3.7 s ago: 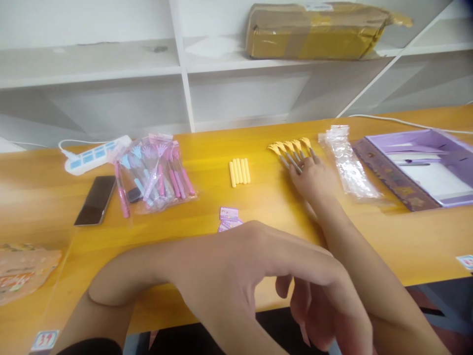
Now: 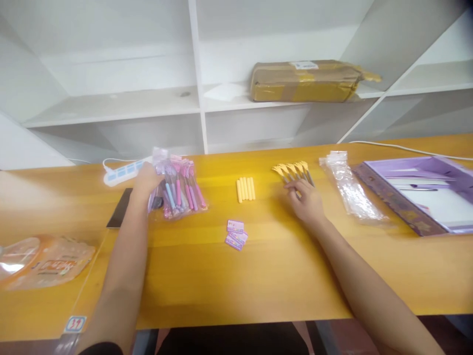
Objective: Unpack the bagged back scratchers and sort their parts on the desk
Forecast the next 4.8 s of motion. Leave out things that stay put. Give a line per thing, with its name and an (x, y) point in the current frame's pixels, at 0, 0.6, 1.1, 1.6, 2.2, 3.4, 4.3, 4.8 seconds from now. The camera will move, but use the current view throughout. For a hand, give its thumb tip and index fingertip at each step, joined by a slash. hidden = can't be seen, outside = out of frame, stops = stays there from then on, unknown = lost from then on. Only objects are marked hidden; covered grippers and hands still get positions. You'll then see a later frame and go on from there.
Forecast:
yellow back scratcher: hidden hidden hidden hidden (170, 182) (218, 195) (209, 214) (213, 217)
yellow handle grip: hidden hidden hidden hidden hidden (212, 219) (196, 234) (200, 239)
purple label card: hidden hidden hidden hidden hidden (227, 153) (238, 179) (240, 177)
clear plastic bag: hidden hidden hidden hidden (170, 184) (218, 191) (210, 212) (213, 215)
bagged blue back scratcher: (153, 192) (153, 195) (137, 201) hidden hidden (136, 201) stops
pile of bagged pink and blue back scratchers: (177, 185) (176, 189) (178, 189) (168, 192) (175, 189) (167, 188) stops
left hand: (171, 176)/(155, 166) (169, 180)/(149, 170) (181, 182)/(158, 163) unknown
right hand: (291, 189)/(285, 189) (290, 189)/(284, 190) (264, 196)/(258, 198) (174, 186)/(175, 180) (174, 186)/(180, 182) (223, 185)/(227, 186) (250, 168)/(244, 162) (251, 171)/(241, 167)

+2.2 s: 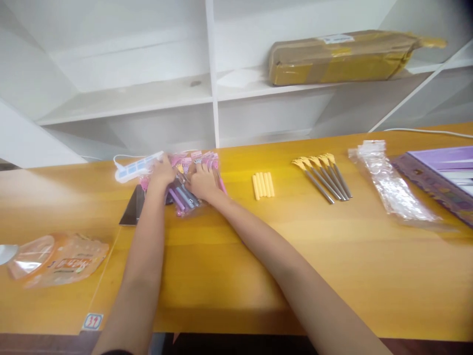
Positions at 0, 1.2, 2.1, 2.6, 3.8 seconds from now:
yellow back scratcher: (181, 177) (238, 191) (229, 213) (234, 217) (214, 179)
yellow handle grip: hidden (232, 219) (215, 236) (220, 241) hidden
purple label card: hidden (252, 140) (267, 171) (270, 168) (256, 224)
clear plastic bag: (181, 179) (237, 186) (227, 210) (229, 212) (226, 162)
left hand: (179, 169)/(168, 158) (249, 167)/(242, 165) (253, 192)/(261, 172) (258, 196)/(262, 187) (227, 171)/(222, 154)
right hand: (185, 181)/(191, 177) (246, 180)/(248, 180) (283, 158)/(275, 151) (283, 161)/(272, 157) (258, 221)/(257, 218)

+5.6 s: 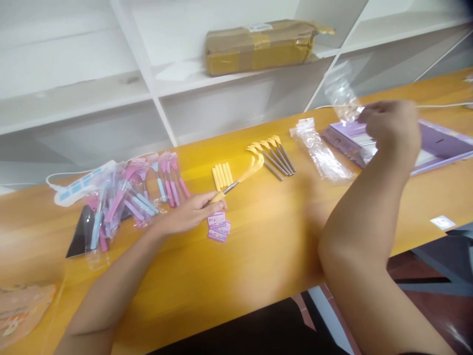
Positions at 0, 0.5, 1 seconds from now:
clear plastic bag: (350, 110) (318, 147) (318, 152)
right hand: (363, 121)/(355, 115) (331, 145)/(331, 148) (331, 90)/(321, 91)

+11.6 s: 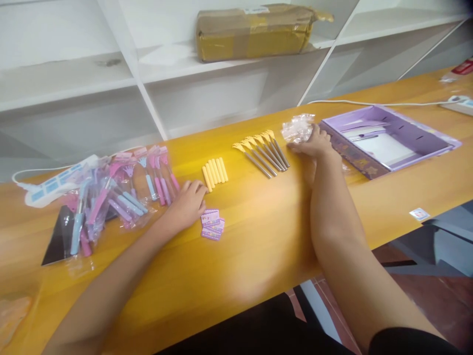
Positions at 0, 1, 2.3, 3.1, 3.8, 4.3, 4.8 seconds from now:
pink back scratcher: hidden hidden hidden (165, 175) (173, 202) (171, 196) (171, 192)
clear plastic bag: hidden hidden hidden (165, 172) (177, 185) (181, 175) (185, 171)
pile of empty clear bags: (302, 133) (372, 162) stops
row of yellow handle grips: (217, 172) (217, 172) (214, 173) (215, 174) (212, 187) stops
left hand: (202, 200)/(208, 195) (205, 198)/(207, 191) (220, 183)/(213, 159) (170, 172)/(159, 164) (203, 177)/(207, 149) (211, 166)/(202, 123) (213, 174)/(210, 127)
right hand: (287, 145)/(313, 126) (296, 106)/(293, 101) (220, 153)/(208, 157) (226, 147)/(219, 150) (203, 129)/(202, 114) (213, 121)/(210, 88) (216, 126)/(214, 96)

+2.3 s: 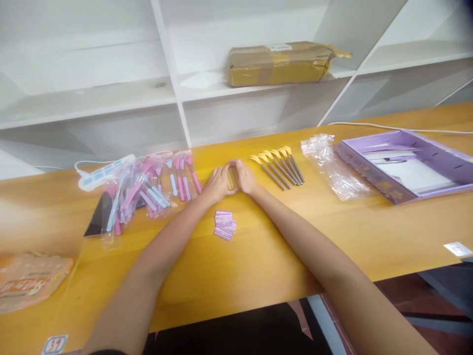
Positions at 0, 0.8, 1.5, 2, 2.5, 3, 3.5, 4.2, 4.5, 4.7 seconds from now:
pink back scratcher: hidden (188, 176) (201, 191) (202, 186) (203, 182) (204, 180) (203, 181) (176, 170) (202, 175) (214, 179)
pink label card: hidden hidden (240, 121) (240, 121) (242, 123) (246, 128) (252, 135) (226, 217) stops
clear plastic bag: hidden (188, 174) (206, 179) (212, 170) (216, 168) (216, 167) (215, 169) (190, 147) (221, 152) (231, 150)
left hand: (236, 189)/(231, 166) (192, 174)/(184, 166) (228, 174)/(231, 154) (238, 164)/(231, 133) (239, 170)/(238, 137) (238, 169)/(239, 137) (232, 174)/(241, 144) (205, 155)/(210, 130) (232, 164)/(235, 162) (234, 173)/(236, 176)
right hand: (239, 161)/(227, 164) (245, 156)/(238, 159) (232, 138)/(232, 127) (241, 132)/(242, 109) (244, 136)/(244, 116) (245, 134)/(239, 118) (259, 123)/(254, 130) (223, 216)/(226, 206) (230, 147)/(222, 152) (246, 122)/(243, 140)

